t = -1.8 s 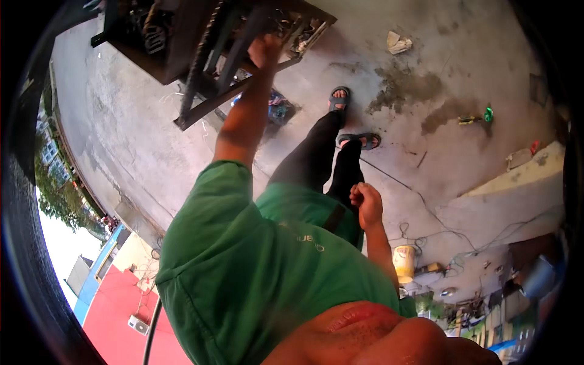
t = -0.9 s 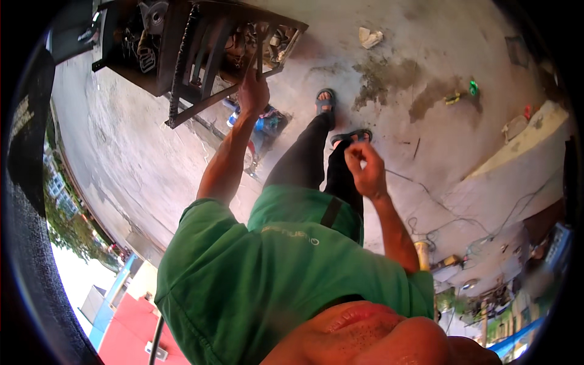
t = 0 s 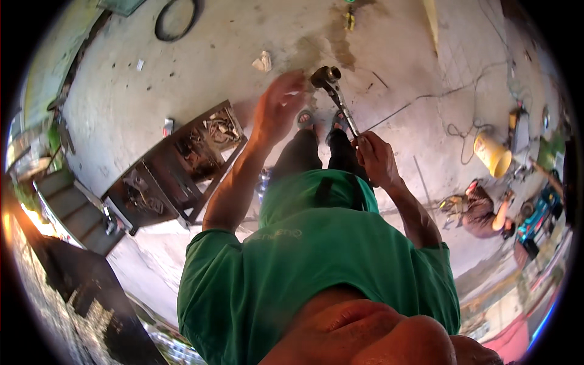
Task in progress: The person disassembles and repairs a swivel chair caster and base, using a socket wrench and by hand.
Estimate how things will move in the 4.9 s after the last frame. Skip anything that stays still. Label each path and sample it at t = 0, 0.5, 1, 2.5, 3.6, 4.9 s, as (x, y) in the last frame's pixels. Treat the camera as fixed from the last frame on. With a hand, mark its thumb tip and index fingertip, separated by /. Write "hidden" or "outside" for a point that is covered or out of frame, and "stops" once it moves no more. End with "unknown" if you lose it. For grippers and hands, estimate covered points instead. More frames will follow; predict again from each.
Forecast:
rusty ratchet socket wrench: (345, 110) (387, 172) (409, 234) (423, 302) (451, 299) (506, 262)
left hand: (306, 98)/(303, 76) (381, 133)/(388, 112) (423, 223)/(431, 213) (418, 212)/(417, 212) (450, 257)/(449, 258) (489, 250)/(488, 248)
right hand: (363, 138)/(356, 146) (390, 191)/(376, 201) (395, 249)/(394, 242) (420, 304)/(419, 304) (449, 301)/(447, 300) (505, 265)/(503, 266)

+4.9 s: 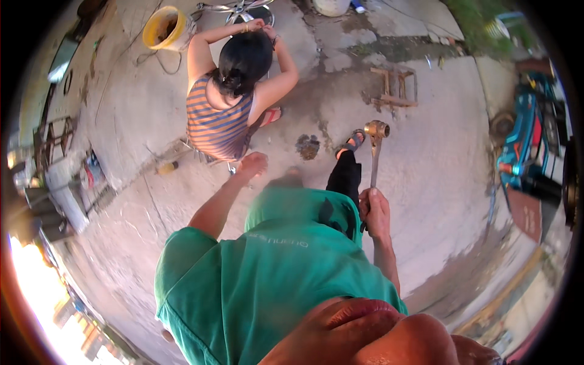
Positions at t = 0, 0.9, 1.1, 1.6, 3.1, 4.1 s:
rusty ratchet socket wrench: (374, 173) (339, 20) (329, 9) (304, 3) (277, 13) (283, 43)
left hand: (263, 162)/(264, 160) (305, 83)/(305, 87) (302, 68)/(302, 71) (312, 33)/(312, 36) (262, 28)/(258, 29) (260, 27)/(254, 27)
right hand: (373, 189)/(361, 199) (346, 16)/(351, 28) (335, 4)/(343, 13) outside/(321, 0) (289, 13)/(294, 16) (293, 37)/(293, 35)

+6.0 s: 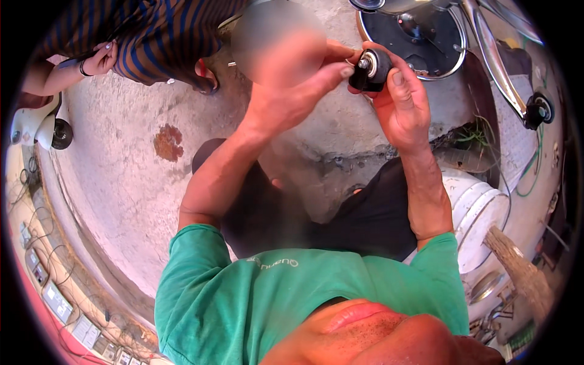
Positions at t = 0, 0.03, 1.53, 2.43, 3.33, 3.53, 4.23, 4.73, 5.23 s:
black caster wheel: (370, 70) (369, 70) (373, 72) (382, 68) (396, 65) (390, 62) (383, 70) (374, 75) (380, 68)
chrome T-handle socket wrench: hidden hidden (263, 60) (246, 64) (244, 89) (297, 94) (318, 102) (319, 106) (313, 102)
left hand: (345, 70)/(349, 58) (350, 74)/(355, 58) (308, 50)/(300, 50) (265, 57)/(265, 59) (198, 122)/(210, 111) (208, 154)/(222, 136) (241, 162)/(247, 142) (255, 162)/(267, 144) (243, 150)/(254, 137)
right hand: (400, 67)/(365, 46) (400, 68)/(365, 46) (390, 66)/(376, 56) (401, 63)/(384, 51) (416, 53)/(385, 47) (410, 50)/(381, 41) (398, 51)/(369, 52) (383, 53)/(360, 62) (384, 52)/(374, 54)

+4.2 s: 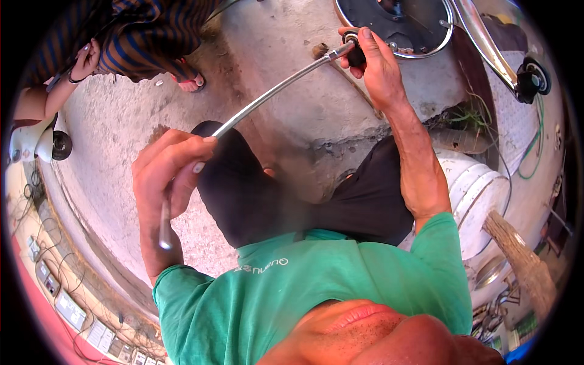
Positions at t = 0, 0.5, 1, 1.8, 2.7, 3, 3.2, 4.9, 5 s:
black caster wheel: (354, 49) (348, 56) (352, 48) (343, 53) (281, 49) (224, 102) (213, 124) (232, 196) (232, 208)
chrome T-handle socket wrench: (273, 91) (276, 95) (276, 92) (258, 107) (169, 161) (184, 263) (227, 308) (265, 289) (275, 291)
left hand: (203, 159)/(207, 139) (218, 157)/(224, 140) (209, 146)/(221, 132) (173, 137)/(202, 145) (129, 206)/(156, 196) (185, 279)/(193, 268) (215, 306)/(222, 297) (252, 299)/(254, 298) (264, 310)/(262, 310)
right hand: (367, 28)/(338, 33) (354, 32)/(333, 45) (354, 31)/(346, 35) (325, 60)/(326, 39) (278, 27)/(265, 36) (210, 90)/(210, 105) (197, 116)/(202, 130) (224, 201)/(224, 196) (224, 211)/(225, 206)

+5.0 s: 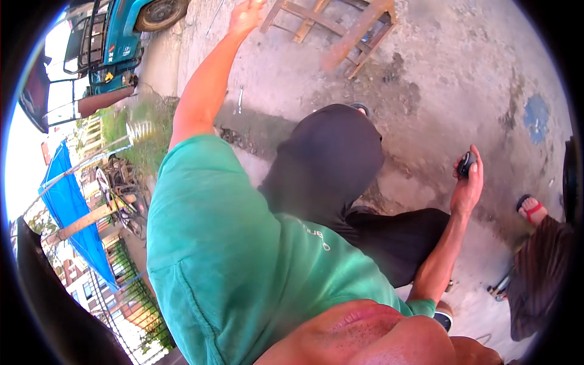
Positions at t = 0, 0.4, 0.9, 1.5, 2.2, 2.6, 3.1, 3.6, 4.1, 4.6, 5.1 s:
black caster wheel: (465, 165) (458, 147) (446, 130) (451, 124) (507, 178) (507, 255) (480, 296) (486, 281) (491, 273) (485, 273) (489, 277)
chrome T-handle socket wrench: (284, 36) (249, 74) (274, 117) (258, 108) (411, 20) (506, 251) (473, 271) (488, 268) (498, 269) (479, 284) (502, 268)
small chrome ring spanner: (240, 100) (240, 100) (245, 94) (252, 86) outside (518, 263) (463, 297) (466, 297) (468, 297) (468, 306) (483, 288)
left hand: (256, 9)/(256, 5) (225, 79)/(228, 80) (249, 93)/(247, 95) (252, 95)/(249, 97) outside (509, 233)/(513, 241) (488, 261)/(495, 259) (480, 274)/(498, 269) (488, 272)/(503, 266) (484, 274)/(492, 265) (494, 272)/(498, 270)
right hand: (474, 165)/(472, 147) (467, 141)/(459, 131) (445, 130)/(448, 120) (443, 122)/(460, 117) (511, 190)/(512, 165) (508, 269)/(515, 245) (480, 301)/(487, 290) (485, 287)/(494, 280) (477, 296)/(490, 289) (469, 318)/(480, 313) (474, 304)/(478, 299)

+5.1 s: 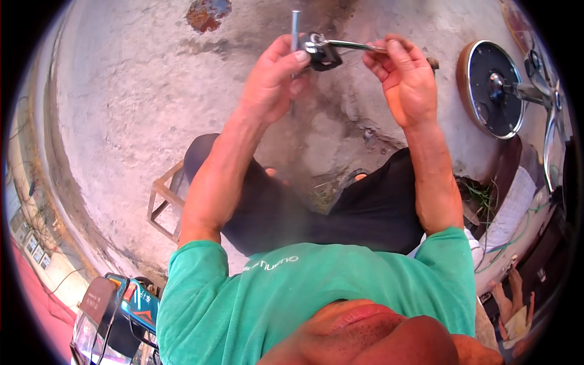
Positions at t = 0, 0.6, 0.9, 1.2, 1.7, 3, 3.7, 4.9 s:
black caster wheel: (322, 53) (307, 47) (304, 47) (317, 56) (322, 58) (414, 33) (410, 30) (409, 23)
chrome T-handle socket wrench: (296, 41) (289, 25) (287, 24) (302, 36) (306, 37) (310, 8) (327, 44) (294, 34)
small chrome ring spanner: (354, 46) (348, 49) (337, 59) (344, 69) hidden hidden hidden hidden
left hand: (303, 56)/(310, 40) (298, 52)/(296, 39) (300, 51)/(295, 39) (315, 62)/(308, 45) (320, 59)/(312, 54) (234, 48)/(246, 44) (243, 93)/(252, 82) (203, 41)/(231, 46)
right hand: (388, 47)/(379, 40) (353, 68)/(345, 40) (343, 79)/(334, 46) (344, 81)/(338, 47) (318, 78)/(329, 45) (409, 34)/(411, 23) (407, 34)/(403, 34) (408, 33)/(417, 21)

